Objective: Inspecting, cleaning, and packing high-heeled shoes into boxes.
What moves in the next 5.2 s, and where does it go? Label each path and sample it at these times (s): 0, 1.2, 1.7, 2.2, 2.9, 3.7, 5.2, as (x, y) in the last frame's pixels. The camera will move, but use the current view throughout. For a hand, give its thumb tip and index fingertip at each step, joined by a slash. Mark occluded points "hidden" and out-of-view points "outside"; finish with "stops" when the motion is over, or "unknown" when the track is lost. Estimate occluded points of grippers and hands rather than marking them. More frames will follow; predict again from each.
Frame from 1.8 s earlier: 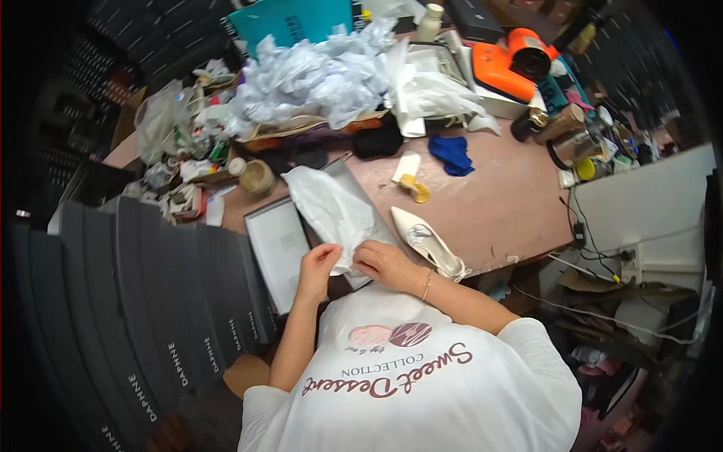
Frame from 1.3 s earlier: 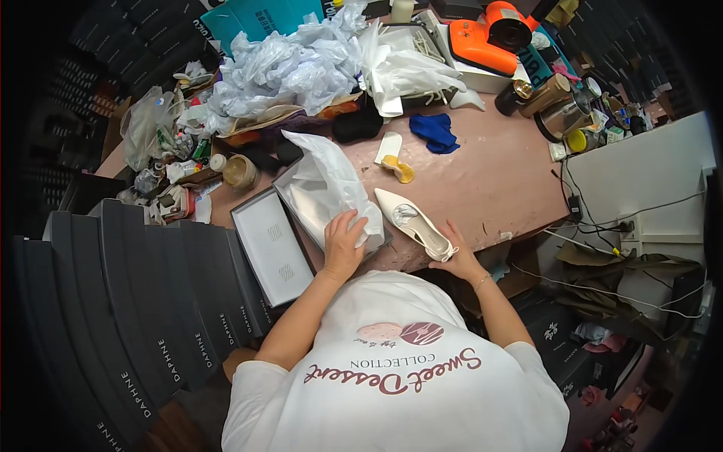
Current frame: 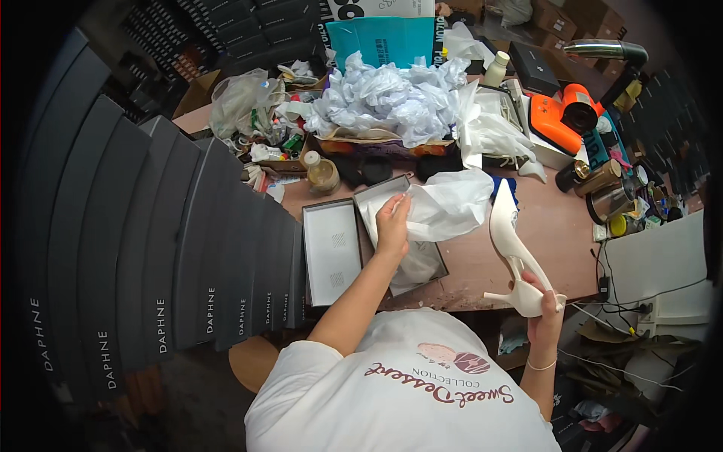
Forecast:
white pointed pump: (515, 251) (511, 245) (488, 224) (377, 236) (389, 234) (391, 236) hidden
white translucent shoe bag: (443, 206) (517, 250) (498, 235) (376, 220) (389, 217) (389, 218) (377, 230)
gray DAPHNE shoebox lid: (332, 252) (332, 252) (332, 252) (332, 252) (332, 252) (332, 252) (430, 250)
gray shoebox base: (404, 240) (404, 240) (404, 240) (404, 240) (404, 240) (404, 240) (382, 251)
left hand: (402, 195)/(404, 191) (500, 318)/(511, 314) (474, 341)/(492, 327) (341, 225)/(340, 193) (307, 206)/(298, 199) (304, 194)/(299, 195) (394, 299)/(388, 283)
right hand: (546, 290)/(525, 282) (521, 259)/(507, 240) (482, 258)/(475, 238) (459, 254)/(447, 235) (405, 245)/(393, 222) (405, 247)/(394, 225) (444, 249)/(452, 226)

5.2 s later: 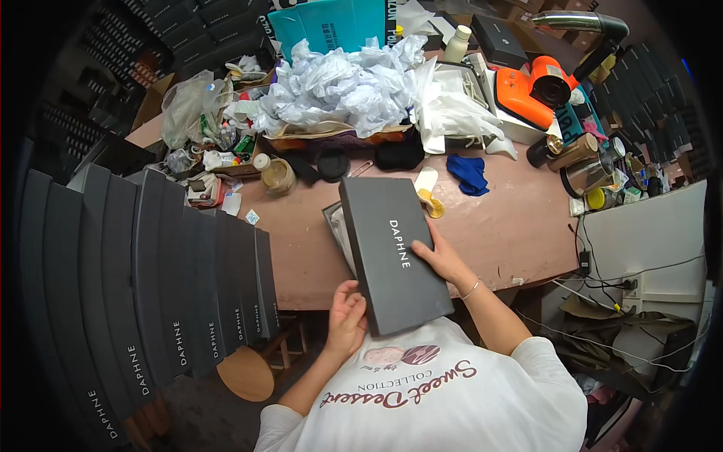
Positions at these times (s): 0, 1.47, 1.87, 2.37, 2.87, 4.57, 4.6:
gray DAPHNE shoebox lid: (395, 253) hidden hidden (570, 253) stops
gray shoebox base: (348, 251) hidden hidden (553, 251) stops
gray shoebox lid with white logo: hidden hidden hidden (364, 260) (392, 236) (303, 254) (303, 254)
gray shoebox base: hidden hidden hidden (396, 334) (405, 298) (386, 229) (386, 229)
left hand: (364, 301)/(357, 284) (384, 317)/(374, 293) (359, 339)/(347, 317) (314, 270)/(336, 253) (354, 252)/(360, 250) (329, 258)/(350, 258) (329, 259)/(350, 259)

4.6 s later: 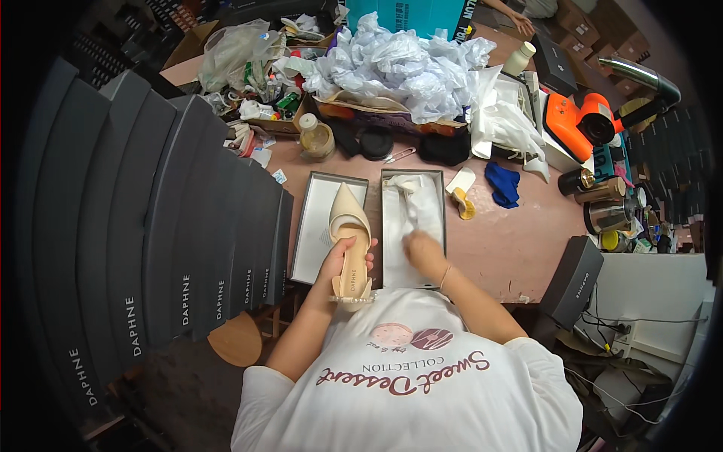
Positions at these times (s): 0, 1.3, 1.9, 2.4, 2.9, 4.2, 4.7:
cream high heel with pearl strap: (351, 245) (393, 237) (386, 234) (369, 233) (325, 230) stops
cream high heel with pearl strap: (411, 203) (411, 203) (411, 203) (411, 203) (416, 207) (481, 216) (399, 232)
white translucent shoe bag: (412, 220) (412, 220) (412, 220) (412, 220) (415, 223) (332, 198) (363, 198)
left hand: (353, 238)/(374, 242) (384, 226)/(402, 231) (395, 248)/(391, 227) (372, 244)/(375, 224) (404, 274)/(405, 264) (305, 205)/(302, 197) (394, 225)/(404, 224)
right hand: (408, 248)/(408, 246) (388, 219)/(396, 197) (379, 220)/(387, 216) (383, 217)/(394, 212) (418, 196)/(425, 187) (501, 232)/(510, 219) (422, 236)/(438, 195)

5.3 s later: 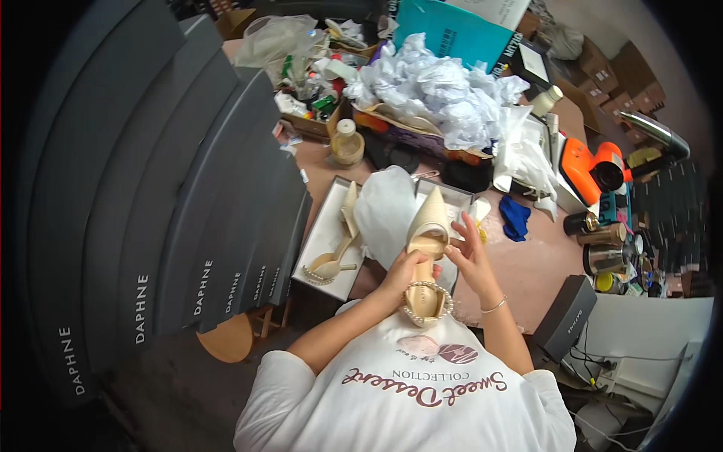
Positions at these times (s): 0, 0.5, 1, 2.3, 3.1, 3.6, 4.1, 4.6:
cream high heel with pearl strap: (342, 232) (342, 232) (335, 231) (422, 268) (402, 272) (397, 269) (385, 280) (382, 281)
cream high heel with pearl strap: (427, 255) (459, 263) (508, 272) (466, 253) stops
yellowish cleaning rag: (480, 231) (480, 231) (480, 231) (480, 231) (420, 253) (393, 274) (386, 267) (410, 256)
left hand: (424, 257)/(436, 251) (421, 270)/(423, 251) (341, 251)/(339, 246) (416, 233)/(436, 240) (411, 234)/(430, 225) (391, 232)/(412, 226) (387, 230)/(412, 234) (386, 238)/(417, 247)
right hand: (446, 249)/(463, 214) (443, 293)/(452, 253) (500, 285)/(505, 254) (446, 267)/(440, 244) (416, 262)/(425, 263) (402, 268)/(413, 269) (400, 251)/(410, 248) (407, 270)/(419, 269)

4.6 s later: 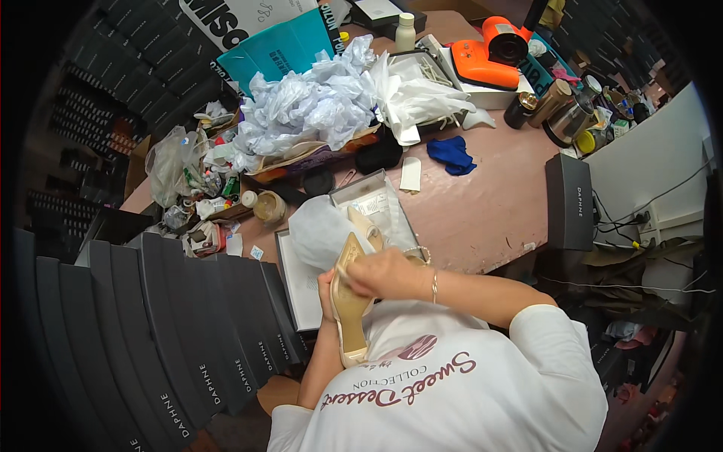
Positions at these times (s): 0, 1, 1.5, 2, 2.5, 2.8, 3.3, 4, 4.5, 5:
cream high heel with pearl strap: (351, 298) (351, 286) (317, 270) (309, 270) stops
cream high heel with pearl strap: (378, 237) (378, 237) (381, 245) (343, 246) (363, 303) (356, 293) (351, 289) (351, 286) (333, 283) (323, 275)
yellowish cleaning rag: (345, 271) (326, 222) (412, 282) (429, 293) (338, 244) (329, 235) (337, 258) (348, 288) (365, 227) (358, 223)
left hand: (327, 264)/(360, 253) (323, 257)/(353, 250) (283, 251)/(292, 243) (284, 231)/(324, 197) (335, 259)/(368, 249) (332, 256)/(364, 246) (324, 255)/(356, 244) (325, 256)/(357, 248) (305, 255)/(338, 242) (299, 251)/(333, 238)
right hand: (353, 282)/(362, 275) (325, 277)/(334, 268) (406, 278)/(407, 270) (405, 287)/(391, 290) (344, 275)/(358, 264) (343, 254)/(319, 235) (334, 273)/(316, 265) (342, 266)/(326, 249) (363, 208)/(352, 210) (362, 230)/(363, 220)

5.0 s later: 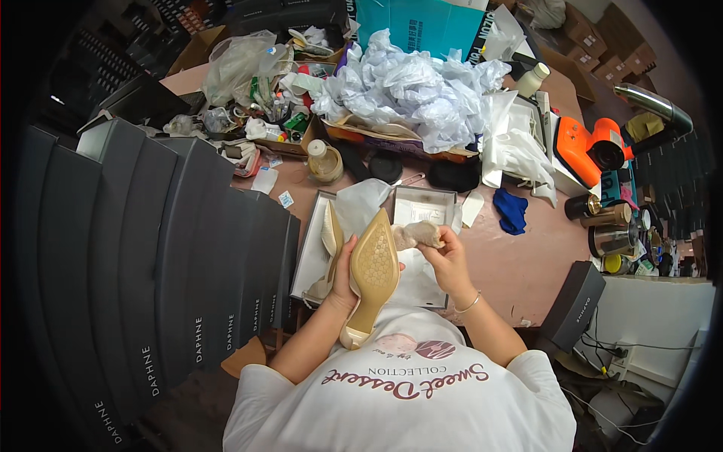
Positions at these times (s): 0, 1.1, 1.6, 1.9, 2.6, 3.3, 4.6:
cream high heel with pearl strap: (372, 275) (366, 275) (341, 274) (337, 276) (348, 278) (352, 282) (388, 294)
yellowish cleaning rag: (418, 235) (428, 248) (341, 150) (317, 151) (426, 174) (371, 215) hidden
clear plastic bottle with white cap: (323, 160) (323, 160) (323, 160) (316, 163) (390, 147) (324, 162) (324, 162)
left hand: (350, 233)/(388, 236) (344, 237)/(381, 234) (314, 251)/(344, 241) (312, 259)/(342, 248) (322, 250)/(357, 241) (326, 254)/(364, 247) (367, 258)/(395, 255)
right hand: (419, 244)/(425, 235) (430, 249)/(422, 235) (335, 160)/(333, 144) (321, 164)/(315, 146) (432, 156)/(432, 153) (379, 223)/(380, 217) (370, 296)/(381, 289)

